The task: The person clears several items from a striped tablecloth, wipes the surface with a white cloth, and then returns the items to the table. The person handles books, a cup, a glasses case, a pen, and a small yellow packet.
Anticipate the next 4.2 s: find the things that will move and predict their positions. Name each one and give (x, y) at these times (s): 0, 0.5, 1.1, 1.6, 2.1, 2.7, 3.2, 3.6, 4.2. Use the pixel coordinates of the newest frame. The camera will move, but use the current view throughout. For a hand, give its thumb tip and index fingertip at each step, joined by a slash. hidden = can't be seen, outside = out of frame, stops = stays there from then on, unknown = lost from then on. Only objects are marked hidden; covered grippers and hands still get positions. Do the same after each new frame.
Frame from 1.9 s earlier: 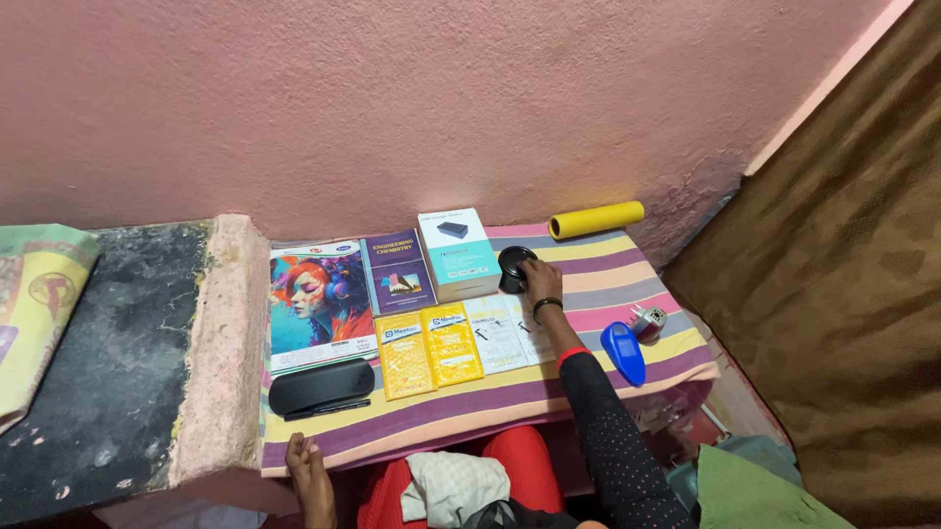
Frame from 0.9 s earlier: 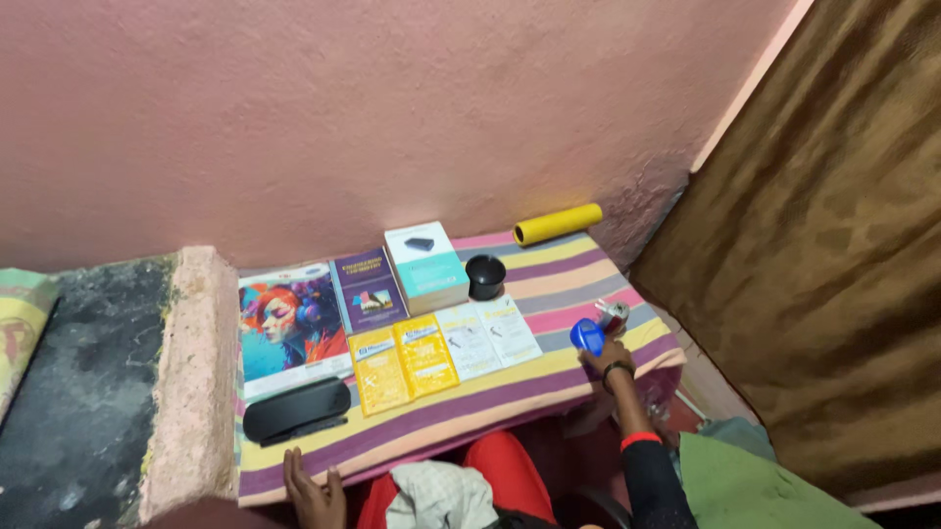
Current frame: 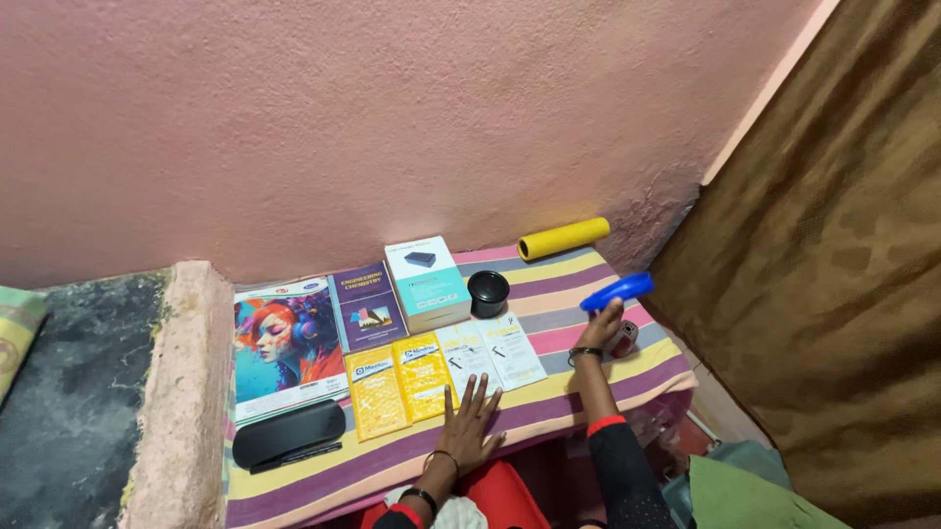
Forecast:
blue plastic gadget: (617, 292) (536, 255) (474, 268) stops
yellow roller: (565, 238) (565, 238) (565, 238) (565, 232) (560, 235) (522, 237) stops
left hand: (504, 433)/(498, 388) (497, 420)/(485, 379) (497, 416)/(483, 377) (496, 413)/(483, 377) (492, 402)/(482, 373) (490, 415)/(477, 379) (487, 415)/(476, 380) (489, 426)/(480, 391) (487, 426)/(477, 390)
right hand: (615, 292)/(612, 286) (531, 246)/(537, 254) (492, 235)/(489, 244) (502, 236)/(511, 225) (518, 245)/(514, 231) (469, 241)/(470, 236) (533, 271)/(522, 245) (595, 327)/(613, 289) (582, 348)/(615, 323)

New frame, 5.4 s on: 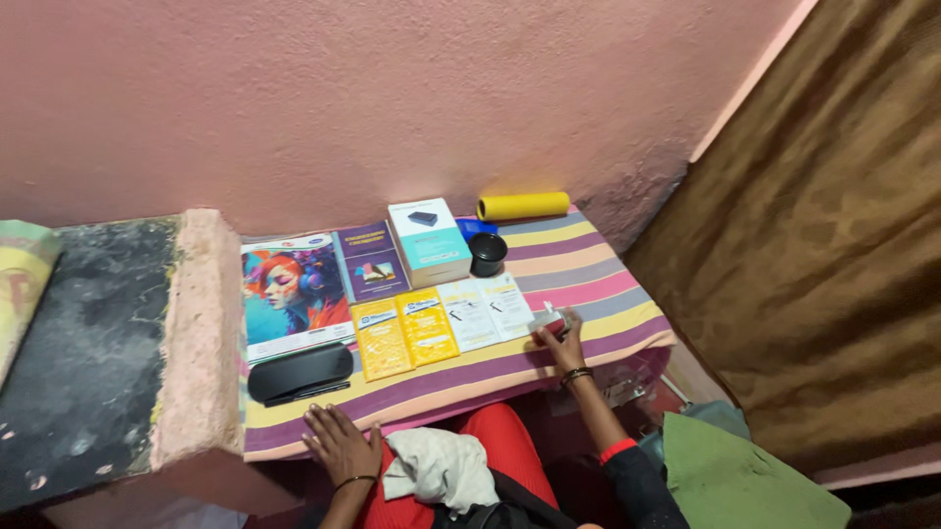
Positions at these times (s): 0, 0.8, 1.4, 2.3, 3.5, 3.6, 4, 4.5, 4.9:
plug adapter: (550, 323) (557, 306) (528, 236) (486, 233) stops
white packet: (507, 306) (507, 306) (507, 306) (507, 306) (507, 306) (507, 306) (507, 306) (520, 294) (465, 321)
left hand: (376, 421)/(326, 404) (384, 428)/(332, 397) (393, 422)/(337, 387) (385, 431)/(338, 395) (383, 438)/(342, 401) stops
right hand: (536, 325)/(564, 304) (536, 313)/(584, 286) (506, 243)/(534, 229) (497, 254)/(528, 231) (473, 249)/(478, 213) (476, 248)/(483, 211) (509, 312)/(538, 291) (524, 300)/(527, 307) (467, 330)/(491, 313)

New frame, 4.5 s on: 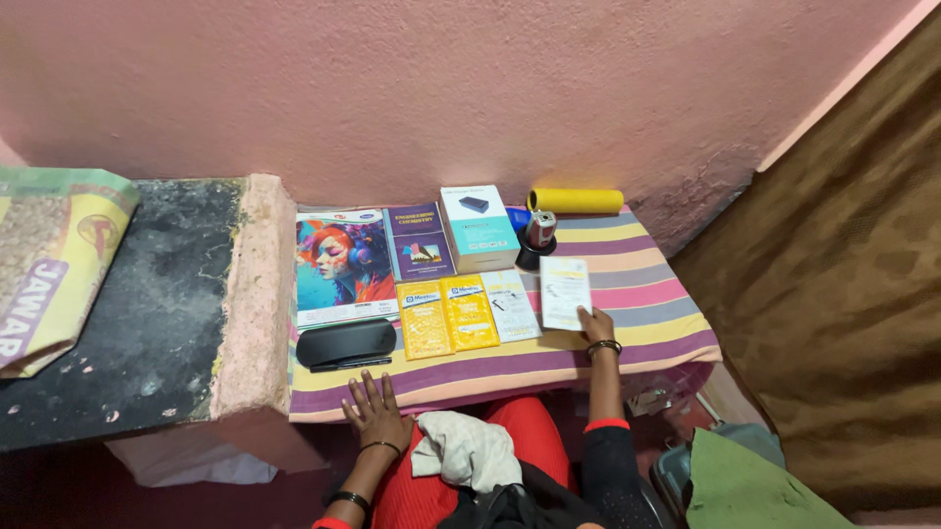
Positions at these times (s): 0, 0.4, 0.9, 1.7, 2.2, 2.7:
white packet: (565, 292) (505, 312) (473, 315) (436, 312) (460, 326) (454, 344)
yellow packet: (469, 312) (469, 312) (446, 304) hidden hidden hidden
yellow packet: (423, 319) (423, 319) (423, 319) (403, 329) hidden hidden
left hand: (412, 414)/(380, 373) (411, 414)/(380, 372) (412, 413)/(380, 372) (414, 411)/(381, 369) (421, 388)/(390, 351) (454, 356)/(434, 333)
right hand: (570, 300)/(571, 307) (509, 322)/(535, 308) (484, 315)/(498, 311) (436, 313)/(454, 302) (464, 342)/(471, 316) (460, 366)/(467, 337)

